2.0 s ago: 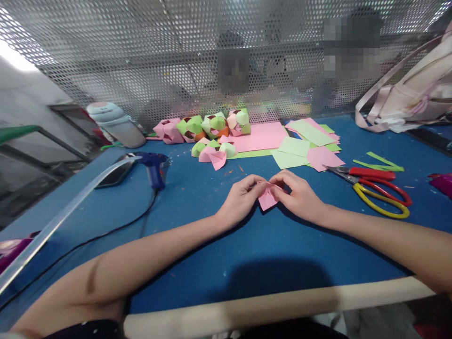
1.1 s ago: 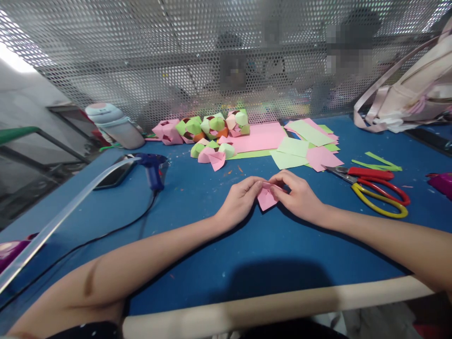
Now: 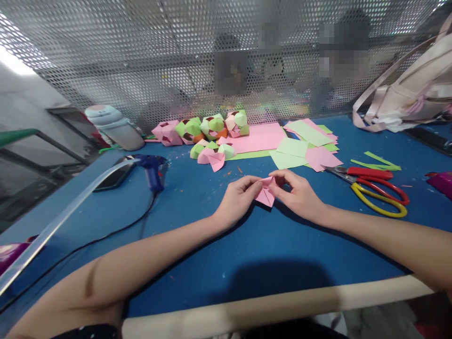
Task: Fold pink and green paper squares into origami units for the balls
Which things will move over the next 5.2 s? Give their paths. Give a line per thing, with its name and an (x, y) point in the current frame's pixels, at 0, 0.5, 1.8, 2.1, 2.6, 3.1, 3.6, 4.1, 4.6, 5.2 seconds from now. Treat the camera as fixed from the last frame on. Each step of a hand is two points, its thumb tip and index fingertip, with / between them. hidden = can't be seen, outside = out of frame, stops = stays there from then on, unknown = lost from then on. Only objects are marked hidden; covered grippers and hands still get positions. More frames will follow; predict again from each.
pink folded origami unit: (266, 193) (268, 196) (271, 201) (272, 202) (272, 201) (265, 193) stops
left hand: (264, 183)/(267, 184) (265, 184)/(273, 183) (268, 187)/(271, 193) (269, 188)/(272, 193) (272, 189)/(269, 196) (266, 183)/(263, 188) (268, 189)/(261, 192) (268, 190)/(260, 194) (266, 188)/(260, 188) (267, 187)/(264, 186)
right hand: (273, 186)/(269, 180) (272, 184)/(270, 187) (272, 187)/(268, 189) (273, 186)/(269, 189) (273, 185)/(270, 188) (269, 186)/(273, 192) (271, 189)/(272, 196) (269, 190)/(271, 198) (270, 189)/(268, 195) (269, 187)/(269, 193)

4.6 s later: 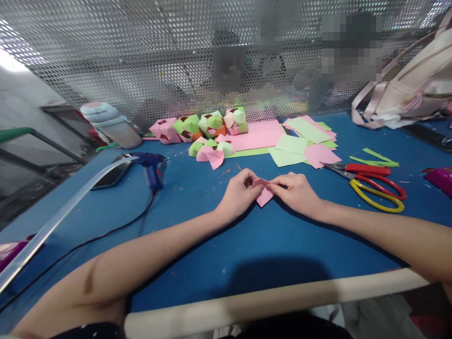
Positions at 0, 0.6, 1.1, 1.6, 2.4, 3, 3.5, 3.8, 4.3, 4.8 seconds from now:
pink folded origami unit: (264, 193) (264, 192) (266, 191) (266, 193) (264, 188) (263, 192) (263, 195) (263, 195) (265, 183) (265, 180)
left hand: (265, 185)/(260, 185) (267, 184)/(263, 183) (263, 181)/(268, 176) (266, 183)/(266, 183) (263, 184)/(260, 179) (261, 187)/(261, 186) (266, 184)/(271, 186) (265, 181)/(269, 184) (239, 156)/(245, 149) (216, 155)/(218, 154)
right hand: (269, 185)/(267, 191) (269, 183)/(269, 189) (271, 183)/(270, 189) (271, 181)/(268, 188) (268, 187)/(270, 189) (268, 189)/(273, 193) (268, 187)/(272, 193) (269, 185)/(270, 193) (273, 175)/(276, 187) (271, 176)/(274, 185)

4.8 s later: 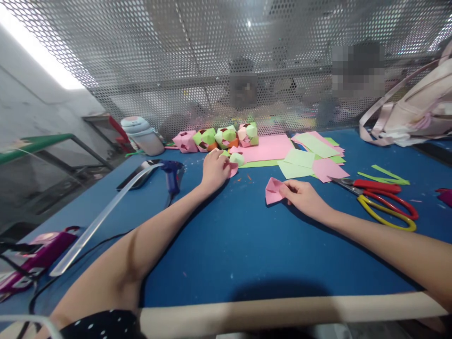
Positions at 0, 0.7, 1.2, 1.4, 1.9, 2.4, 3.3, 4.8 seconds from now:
pink folded origami unit: (274, 191) (273, 195) (276, 193) (276, 193) (274, 193) (282, 178) (271, 186) (277, 194)
pink folded origami unit: (233, 169) (267, 184) (270, 190) (270, 190) (269, 189) (268, 187) (265, 183) (273, 189)
left hand: (229, 165)/(231, 165) (268, 185)/(264, 185) (273, 192)/(271, 187) (274, 195)/(270, 188) (274, 195)/(268, 187) (269, 189)/(263, 184) (266, 182)/(261, 184) (273, 192)/(272, 186)
right hand: (280, 187)/(282, 196) (280, 189)/(283, 190) (283, 187)/(288, 190) (283, 188)/(287, 189) (282, 190)/(286, 190) (291, 175)/(295, 179) (280, 186)/(284, 185) (286, 188)/(287, 191)

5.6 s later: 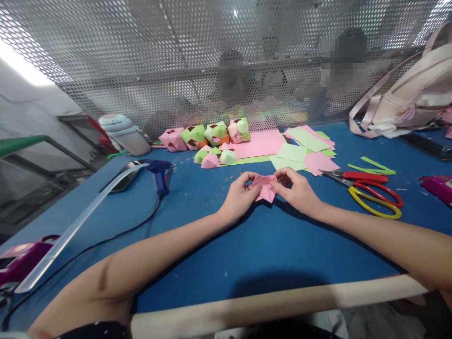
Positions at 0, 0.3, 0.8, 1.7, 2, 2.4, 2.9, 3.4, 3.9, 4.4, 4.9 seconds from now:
pink folded origami unit: (268, 190) (269, 191) (266, 192) (266, 194) (266, 194) (267, 190) (266, 196) (268, 200) (269, 200) (264, 189) (265, 193)
pink folded origami unit: (263, 187) (264, 188) (261, 189) (260, 187) (260, 188) (263, 190) (261, 189) (263, 195) (264, 196) (259, 185) (261, 188)
left hand: (264, 185)/(262, 182) (266, 187)/(263, 184) (264, 187)/(260, 186) (263, 192)/(260, 191) (262, 191)/(261, 190) (258, 178)/(258, 192) (262, 191)/(261, 191) (267, 190)/(261, 196) (268, 190)/(260, 197) (261, 186)/(256, 190) (259, 189)/(265, 186)
right hand: (273, 184)/(275, 179) (275, 183)/(280, 187) (270, 191)/(275, 186) (269, 191)/(273, 196) (270, 190)/(276, 198) (274, 185)/(282, 195) (271, 189)/(274, 198) (270, 189)/(269, 196) (270, 188)/(267, 186) (271, 185)/(270, 183) (270, 187)/(273, 192)

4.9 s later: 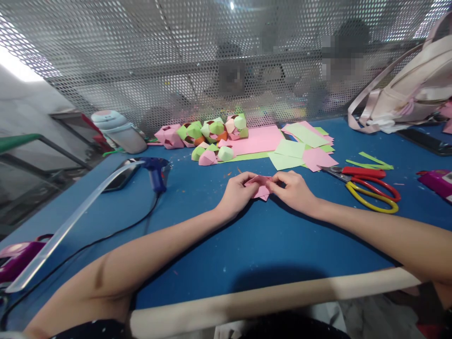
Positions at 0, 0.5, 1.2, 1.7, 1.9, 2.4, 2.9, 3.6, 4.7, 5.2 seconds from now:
pink folded origami unit: (258, 185) (260, 184) (259, 183) (260, 185) (260, 185) (260, 185) (260, 186) (260, 188) (263, 193) (263, 195)
left hand: (257, 186)/(263, 182) (262, 184)/(262, 181) (262, 179)/(266, 180) (260, 185)/(267, 181) (261, 184)/(267, 181) (264, 183)/(265, 182) (265, 187)/(263, 187) (263, 191)/(264, 188) (267, 186)/(271, 187) (268, 186)/(273, 186)

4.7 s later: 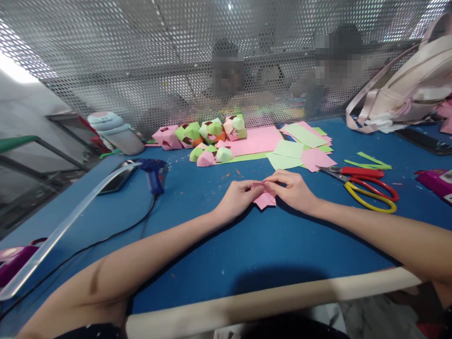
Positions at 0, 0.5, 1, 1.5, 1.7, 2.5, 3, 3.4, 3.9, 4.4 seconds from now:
left hand: (266, 187)/(269, 188) (266, 187)/(272, 186) (264, 190)/(266, 191) (261, 188)/(265, 187) (261, 189)/(263, 188) (260, 189)/(262, 187) (261, 189)/(263, 186) (261, 189)/(263, 185) (263, 202)/(266, 196) (264, 202)/(266, 198)
right hand: (268, 184)/(262, 186) (269, 184)/(264, 184) (268, 186)/(263, 187) (267, 186)/(267, 193) (266, 187)/(267, 193) (264, 187)/(264, 192) (265, 186)/(264, 191) (275, 170)/(269, 177) (247, 160)/(242, 154) (238, 155)/(236, 147)

